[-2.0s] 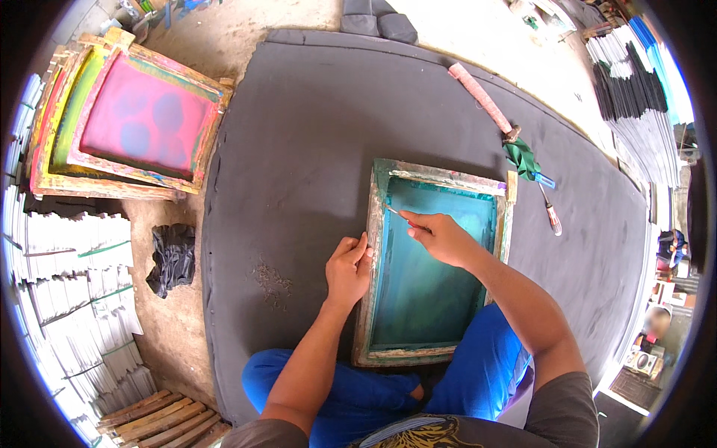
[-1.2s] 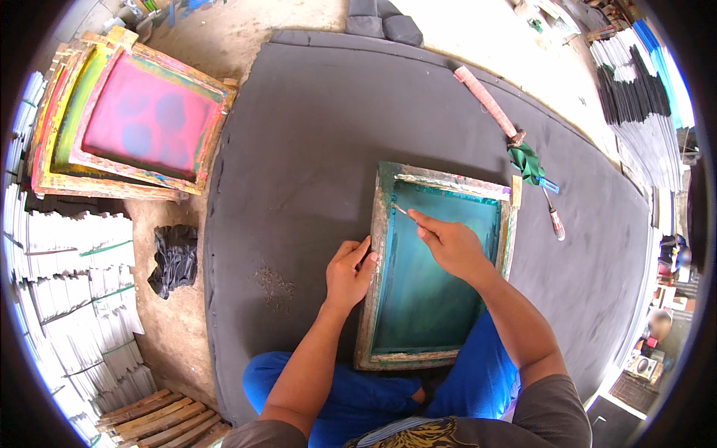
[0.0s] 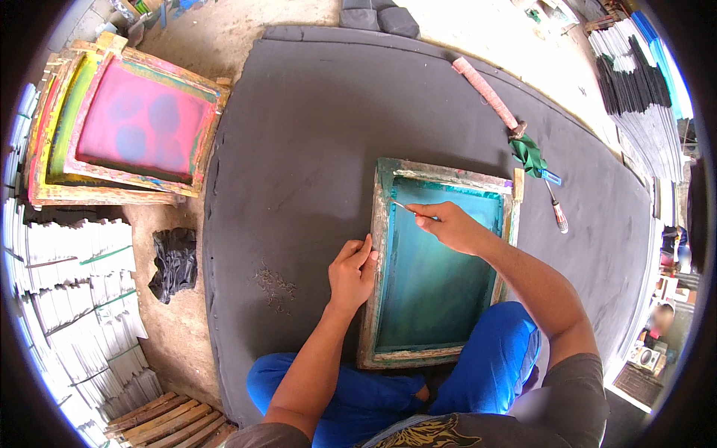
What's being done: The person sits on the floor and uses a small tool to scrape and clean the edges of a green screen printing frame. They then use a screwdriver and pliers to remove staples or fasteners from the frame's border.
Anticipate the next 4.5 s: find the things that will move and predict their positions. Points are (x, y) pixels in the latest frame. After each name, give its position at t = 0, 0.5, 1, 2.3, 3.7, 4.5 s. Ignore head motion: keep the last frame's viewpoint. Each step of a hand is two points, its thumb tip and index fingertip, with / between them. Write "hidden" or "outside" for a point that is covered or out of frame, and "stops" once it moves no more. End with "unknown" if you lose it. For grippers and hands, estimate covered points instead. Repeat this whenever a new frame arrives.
small red-handled screwdriver: (421, 215) (415, 226) (415, 208) (411, 217) (415, 201) (413, 200)

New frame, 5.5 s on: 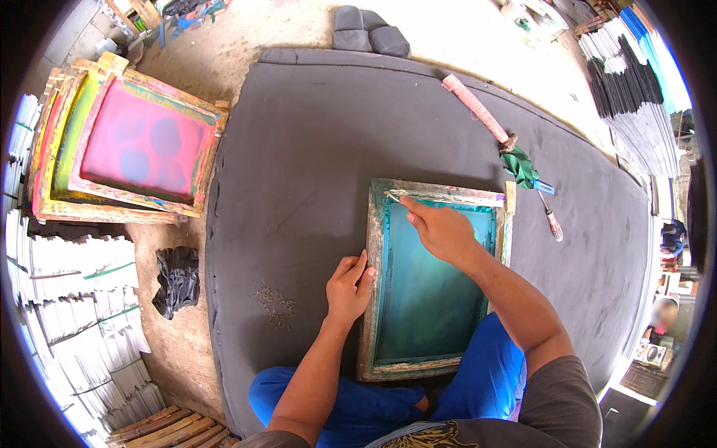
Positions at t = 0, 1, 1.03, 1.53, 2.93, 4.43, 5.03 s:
right hand: (413, 216)/(407, 200) (408, 212)/(402, 197) (407, 213)/(402, 197) (407, 216)/(402, 202) (397, 220)/(398, 200) (384, 214)/(390, 195) (381, 210)/(395, 193)

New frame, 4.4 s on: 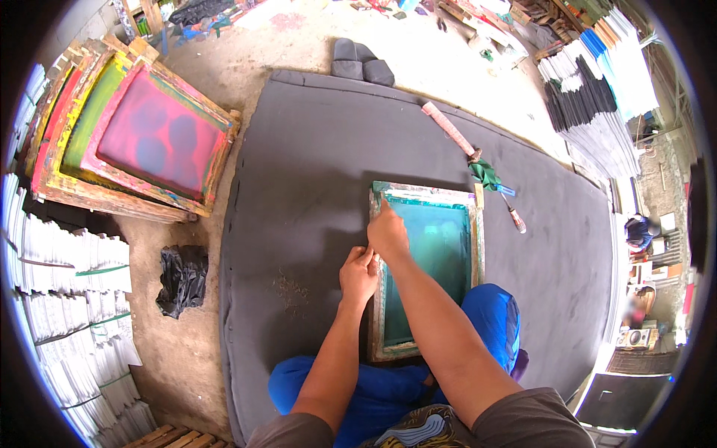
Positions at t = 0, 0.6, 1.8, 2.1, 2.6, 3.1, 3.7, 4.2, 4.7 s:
green screen printing frame: (425, 272) (426, 272) (427, 272) (426, 265) (418, 262) (412, 255) (402, 234) (415, 228) (398, 221)
small red-handled screwdriver: hidden hidden (395, 227) (407, 252) (411, 295) (473, 292) (482, 242) (489, 274) (489, 241)
left hand: (375, 257)/(374, 243) (375, 257)/(375, 245) (376, 254)/(371, 243) (377, 245)/(371, 234) (373, 312)/(357, 309) (363, 314)/(348, 311) (388, 316)/(377, 311) (389, 304)/(399, 278) (410, 299)/(407, 275)
right hand: (381, 213)/(384, 199) (378, 211)/(387, 198) (391, 218)/(390, 208) (393, 250)/(394, 250) (390, 281)/(390, 283) (454, 285)/(460, 279) (459, 234)/(460, 230) (468, 268)/(470, 263) (468, 236)/(470, 231)

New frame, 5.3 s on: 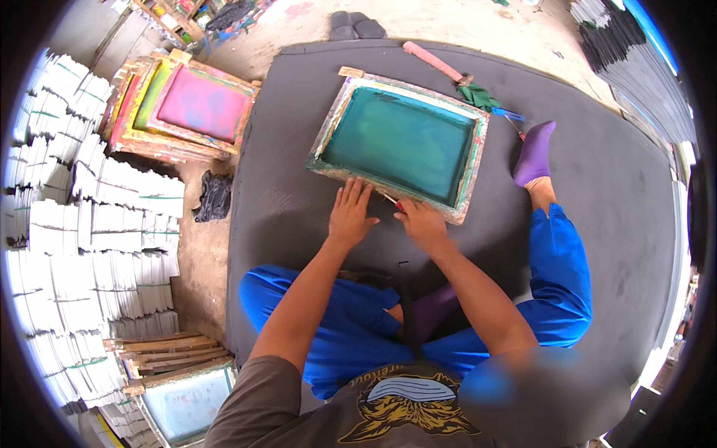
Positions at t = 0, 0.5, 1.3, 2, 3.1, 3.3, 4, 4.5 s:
small red-handled screwdriver: (400, 206) (370, 211) (380, 201) stops
black pliers: (365, 277) (365, 277) (372, 268) (440, 243) (451, 237) (450, 234) (445, 237) (429, 245)
left hand: (375, 218)/(369, 184) (347, 237)/(333, 213) (346, 227)/(332, 207) (410, 214)/(412, 189) (419, 218)/(420, 193) (419, 219)/(421, 194) (417, 217)/(419, 194) (429, 217)/(427, 209)
right hand: (398, 214)/(405, 206) (377, 218)/(383, 208) (364, 275)/(372, 262) (439, 236)/(438, 234) (450, 234)/(452, 233) (448, 235)/(452, 234) (436, 236)/(437, 236) (419, 246)/(416, 243)

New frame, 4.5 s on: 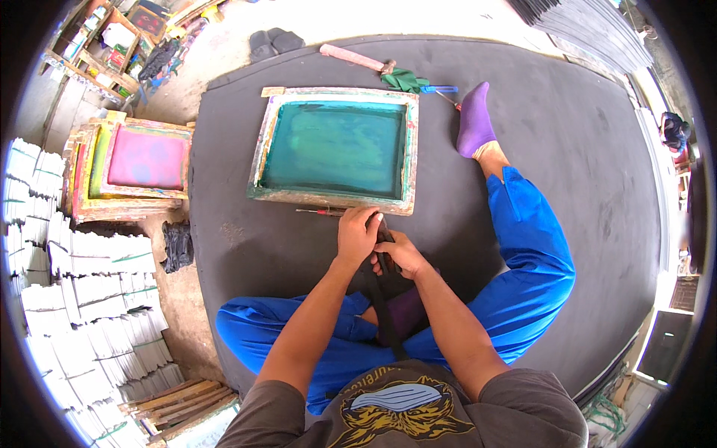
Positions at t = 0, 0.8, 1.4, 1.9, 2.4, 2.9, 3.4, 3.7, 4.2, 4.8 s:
small red-handled screwdriver: (325, 212) (325, 212) (325, 212) (330, 212) (310, 241) (286, 252) (320, 231) (337, 229) stops
black pliers: (385, 243) (409, 226) (404, 226) (399, 232) (352, 251) (336, 257) (402, 233) (402, 234) (403, 231) (371, 245)
left hand: (379, 215)/(375, 207) (287, 226)/(284, 235) (284, 221)/(282, 230) (329, 207)/(322, 213) (329, 230)/(331, 230) (299, 231)/(302, 234) (337, 220)/(335, 224) (353, 217)/(350, 223) (355, 221)/(353, 227) (359, 219)/(364, 225)
right hand: (375, 246)/(373, 244) (407, 228)/(411, 229) (402, 226)/(404, 229) (391, 227)/(391, 226) (342, 256)/(344, 256) (327, 257)/(327, 256) (394, 233)/(399, 238) (395, 233)/(398, 235) (395, 232)/(399, 235) (368, 250)/(376, 246)

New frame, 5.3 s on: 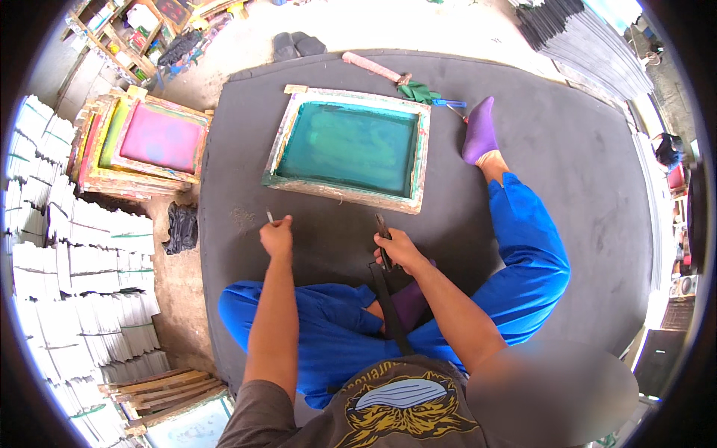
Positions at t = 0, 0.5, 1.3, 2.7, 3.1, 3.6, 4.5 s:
small red-handled screwdriver: (276, 233) (361, 221) (437, 205) (428, 210) (393, 235) (368, 235) (356, 212)
black pliers: (384, 240) (408, 229) (412, 251) (412, 251) (412, 251) (396, 244) (403, 243)
left hand: (286, 217)/(280, 223) (374, 211)/(370, 216) (404, 231)/(398, 207) (399, 237)/(393, 207) (402, 231)/(393, 223) (368, 230)/(375, 240) (363, 219)/(352, 194)
right hand: (376, 236)/(377, 241) (398, 228)/(403, 229) (425, 203)/(430, 203) (416, 208)/(423, 213) (411, 211)/(413, 218) (401, 252)/(410, 240) (398, 248)/(401, 237)

